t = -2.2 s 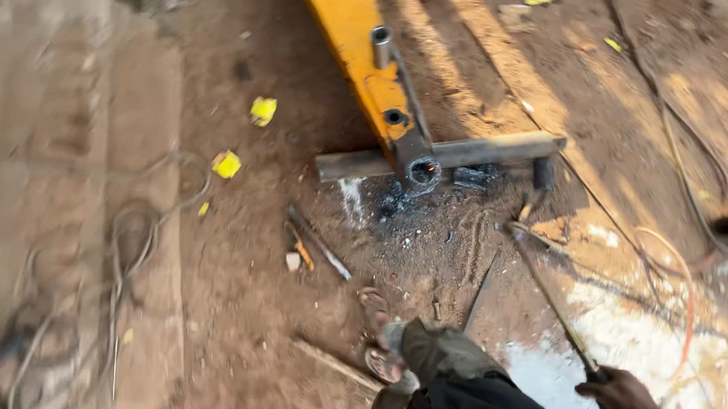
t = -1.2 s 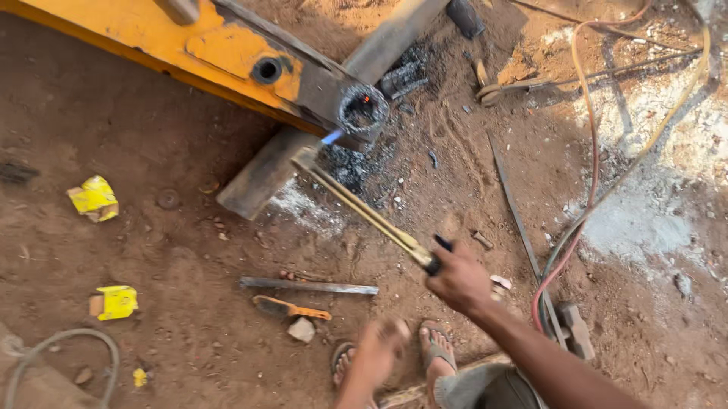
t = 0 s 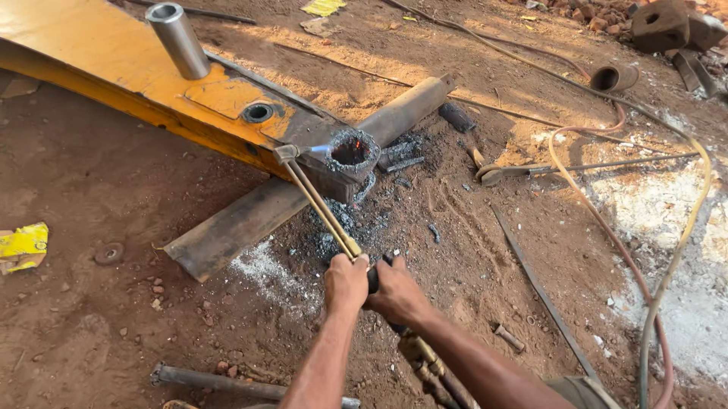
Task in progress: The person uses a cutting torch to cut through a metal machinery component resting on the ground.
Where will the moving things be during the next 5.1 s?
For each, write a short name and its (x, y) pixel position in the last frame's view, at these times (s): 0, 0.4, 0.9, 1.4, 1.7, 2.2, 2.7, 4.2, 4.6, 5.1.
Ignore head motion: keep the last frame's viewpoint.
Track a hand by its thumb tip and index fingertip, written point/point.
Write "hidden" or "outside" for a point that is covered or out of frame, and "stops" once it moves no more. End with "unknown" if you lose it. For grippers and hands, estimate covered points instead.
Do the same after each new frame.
brass cutting torch: (346, 242) (345, 241) (345, 245) (355, 243) (357, 240) (364, 235) (372, 235) (378, 287) stops
left hand: (363, 256)/(357, 266) (363, 257)/(362, 261) (364, 261)/(362, 265) (371, 265)/(369, 269) (370, 262)/(368, 265) (370, 258)/(369, 260) (375, 259)/(375, 259) (368, 310)/(370, 314) stops
right hand: (361, 298)/(379, 281) (366, 294)/(378, 276) (359, 297)/(378, 272) (364, 298)/(396, 261) (362, 293)/(396, 261) (359, 291)/(399, 263) (360, 285)/(402, 267) (340, 335)/(388, 333) stops

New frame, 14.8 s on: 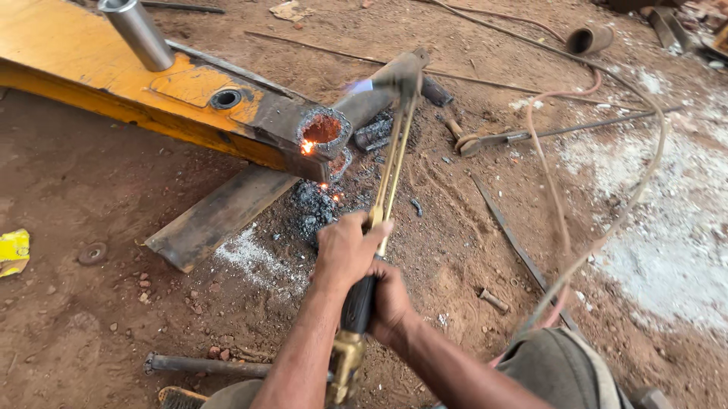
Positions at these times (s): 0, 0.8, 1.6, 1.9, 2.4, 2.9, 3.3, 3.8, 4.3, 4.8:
brass cutting torch: (379, 211) (361, 211) (364, 213) stops
left hand: (387, 223)/(375, 230) (366, 230)/(358, 234) (372, 228)/(354, 230) (377, 234)/(364, 235) stops
right hand: (359, 263)/(339, 261) (351, 243)/(335, 249) (355, 243)/(338, 250) (355, 243)/(338, 251) (358, 239)/(341, 245) stops

